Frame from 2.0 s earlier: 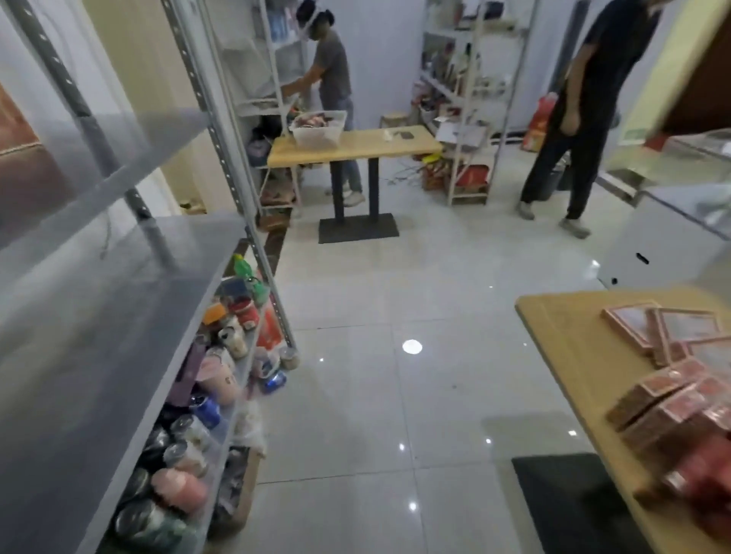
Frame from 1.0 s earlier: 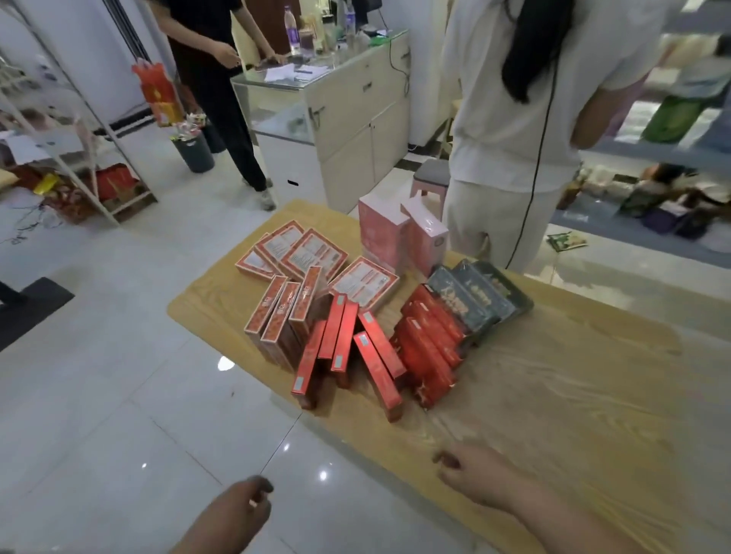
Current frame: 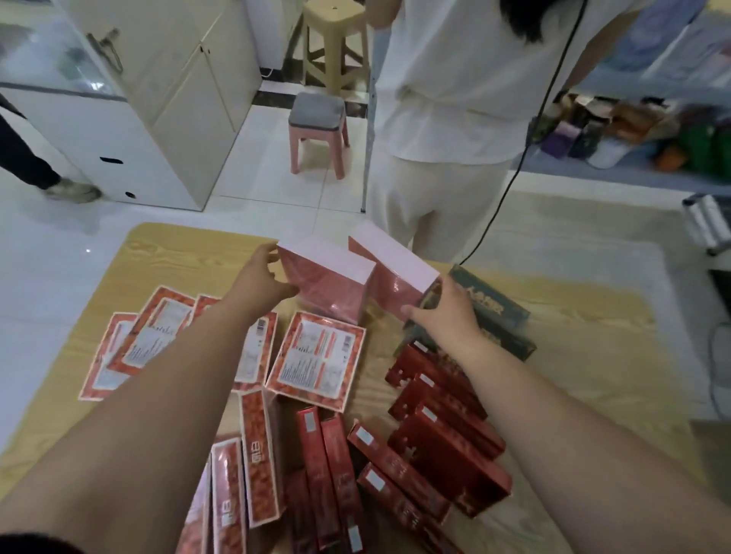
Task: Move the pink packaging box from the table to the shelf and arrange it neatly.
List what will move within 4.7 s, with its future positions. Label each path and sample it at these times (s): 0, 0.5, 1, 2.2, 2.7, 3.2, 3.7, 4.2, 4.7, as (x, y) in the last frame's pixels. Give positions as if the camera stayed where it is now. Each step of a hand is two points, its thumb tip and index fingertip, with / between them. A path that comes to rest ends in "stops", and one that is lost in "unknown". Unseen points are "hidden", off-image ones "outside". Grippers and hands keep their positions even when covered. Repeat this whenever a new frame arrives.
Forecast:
pink blossom-print box: (327, 279) (336, 282) (264, 324) hidden hidden hidden hidden hidden hidden
pink blossom-print box: (393, 270) (396, 266) (385, 256) outside hidden hidden hidden hidden hidden
left hand: (299, 288)/(276, 244) (305, 289)/(314, 258) (223, 346)/(189, 297) unknown
right hand: (402, 308)/(428, 277) (406, 292)/(423, 271) (412, 289)/(428, 250) unknown

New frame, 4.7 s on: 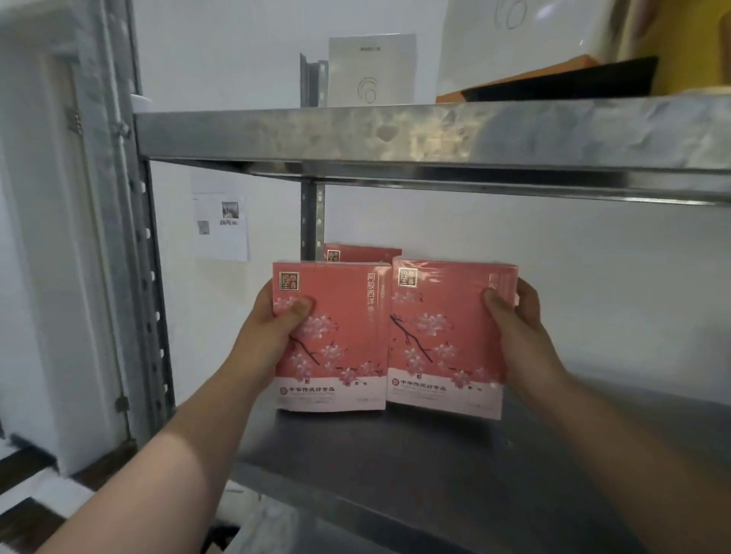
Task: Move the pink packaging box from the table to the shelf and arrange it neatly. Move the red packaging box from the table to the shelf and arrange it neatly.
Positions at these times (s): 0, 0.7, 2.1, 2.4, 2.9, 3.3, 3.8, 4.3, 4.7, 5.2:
pink blossom-print box: (331, 336) (353, 342) (352, 331) (355, 331) (356, 328) (362, 321) (362, 321) (362, 321) hidden hidden
pink blossom-print box: (450, 338) (420, 327) (352, 257) (352, 256) (352, 253) (339, 252) (339, 252) hidden hidden hidden
left hand: (311, 297)/(303, 279) (319, 318)/(319, 251) (320, 309)/(315, 248) (317, 309)/(313, 248) (321, 306)/(315, 247) (307, 326)/(309, 288) (365, 491)/(388, 439) outside unknown
right hand: (492, 285)/(502, 275) (459, 294)/(468, 270) (401, 246)/(383, 252) (381, 257)/(384, 256) (402, 255)/(386, 252) (419, 308)/(406, 284) (429, 503)/(446, 465) unknown

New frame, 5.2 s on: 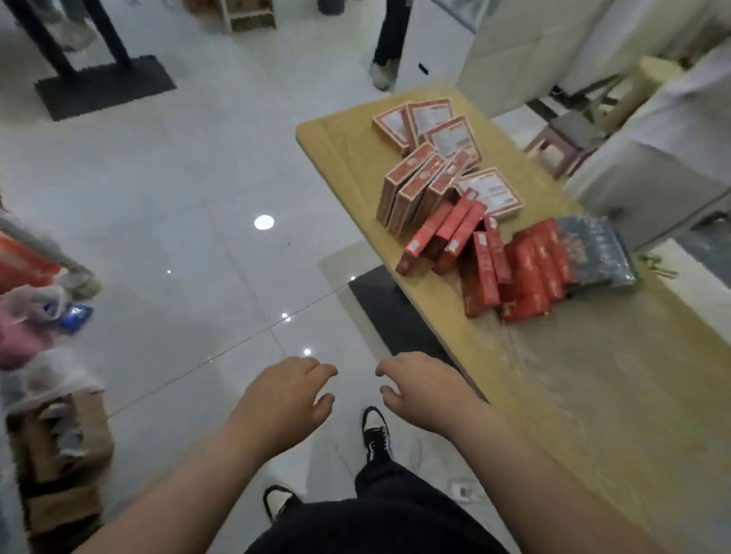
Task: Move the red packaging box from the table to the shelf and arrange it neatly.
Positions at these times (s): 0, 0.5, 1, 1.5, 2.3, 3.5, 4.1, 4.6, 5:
red deer-print box: (522, 286) (522, 286) (522, 286) (531, 301) (586, 355) (303, 254) (50, 254) outside hidden
red deer-print box: (541, 267) (541, 267) (541, 267) (541, 270) (565, 270) (185, 295) outside outside hidden
left hand: (334, 386)/(338, 361) (455, 347)/(459, 330) (507, 278)/(512, 266) (528, 236)/(551, 227) (567, 235)/(576, 228) (125, 291)/(125, 278) outside unknown
right hand: (383, 379)/(376, 363) (505, 366)/(497, 356) (542, 315)/(556, 314) (540, 330)/(546, 332) (630, 380)/(624, 371) (321, 217)/(325, 222) (35, 226)/(46, 214) outside unknown

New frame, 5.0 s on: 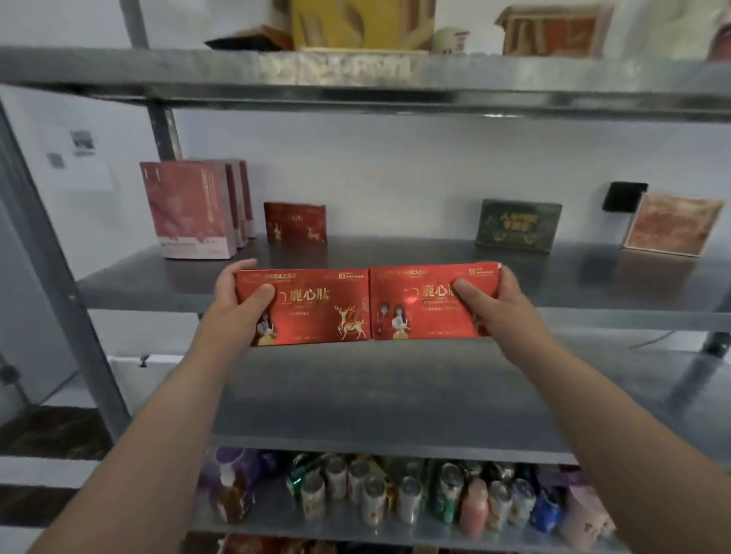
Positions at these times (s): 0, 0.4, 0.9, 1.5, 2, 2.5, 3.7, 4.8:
red deer-print box: (435, 302) (382, 252) (371, 242) (362, 223) (361, 221) (362, 220) (368, 229) hidden
red deer-print box: (304, 306) (282, 260) (293, 244) (290, 230) (288, 228) (288, 227) (299, 234) hidden
left hand: (267, 281)/(257, 260) (264, 250)/(248, 229) (294, 254)/(288, 212) (295, 238)/(294, 203) (293, 238)/(289, 202) (294, 240)/(289, 201) (394, 412)/(401, 389) outside
right hand: (455, 279)/(473, 268) (401, 242)/(418, 221) (387, 245)/(393, 226) (367, 233)/(369, 207) (370, 231)/(369, 200) (367, 231)/(368, 198) (438, 439)/(433, 423) outside

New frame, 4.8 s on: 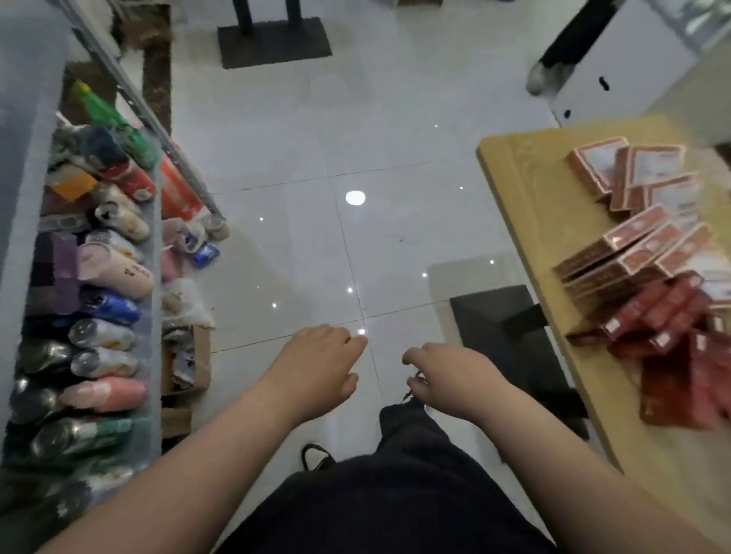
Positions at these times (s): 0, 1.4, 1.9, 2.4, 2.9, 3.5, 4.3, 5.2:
red deer-print box: (697, 383) (697, 383) outside outside outside outside (476, 316) outside
red deer-print box: hidden outside outside outside outside outside (355, 354) outside
left hand: (354, 371)/(357, 343) (668, 370)/(676, 357) outside outside outside outside (316, 350)/(313, 341) unknown
right hand: (407, 371)/(401, 350) (682, 419)/(701, 425) outside outside outside outside (485, 290)/(495, 274) outside

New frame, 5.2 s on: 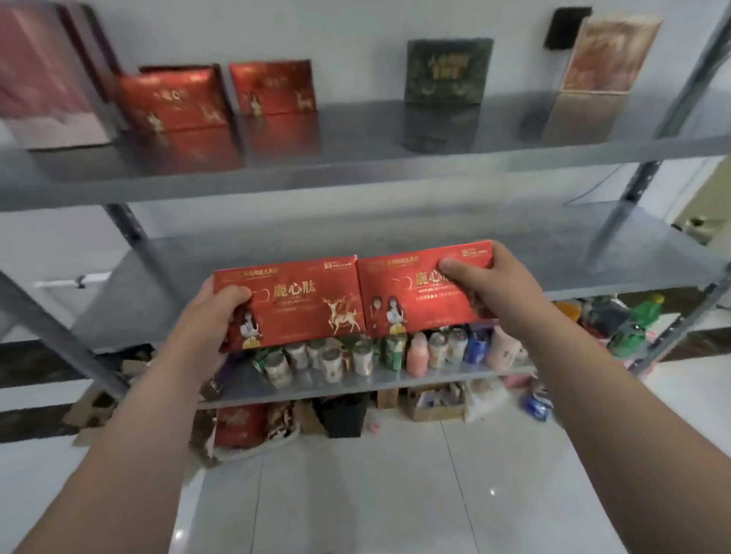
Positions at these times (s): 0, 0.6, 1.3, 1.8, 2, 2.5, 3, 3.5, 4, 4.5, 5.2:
red deer-print box: (428, 288) (323, 124) (271, 92) (266, 85) (265, 85) (264, 83) (261, 81) (261, 81) hidden hidden hidden
red deer-print box: (289, 303) (198, 140) (185, 110) (171, 106) (170, 106) (167, 103) (158, 96) (158, 96) hidden hidden hidden
left hand: (247, 291)/(247, 281) (158, 126)/(137, 84) (187, 125)/(166, 76) (171, 125)/(157, 76) (169, 125)/(155, 75) (174, 127)/(155, 73) (233, 148)/(242, 138) (315, 228)/(326, 194) (452, 377)/(455, 368) (502, 479)/(528, 482) outside
right hand: (438, 260)/(458, 254) (340, 100)/(366, 78) (288, 111)/(282, 76) (285, 102)/(281, 64) (285, 102)/(281, 62) (289, 107)/(278, 58) (285, 136)/(283, 130) (364, 248)/(353, 208) (483, 397)/(484, 390) (525, 529)/(533, 522) outside

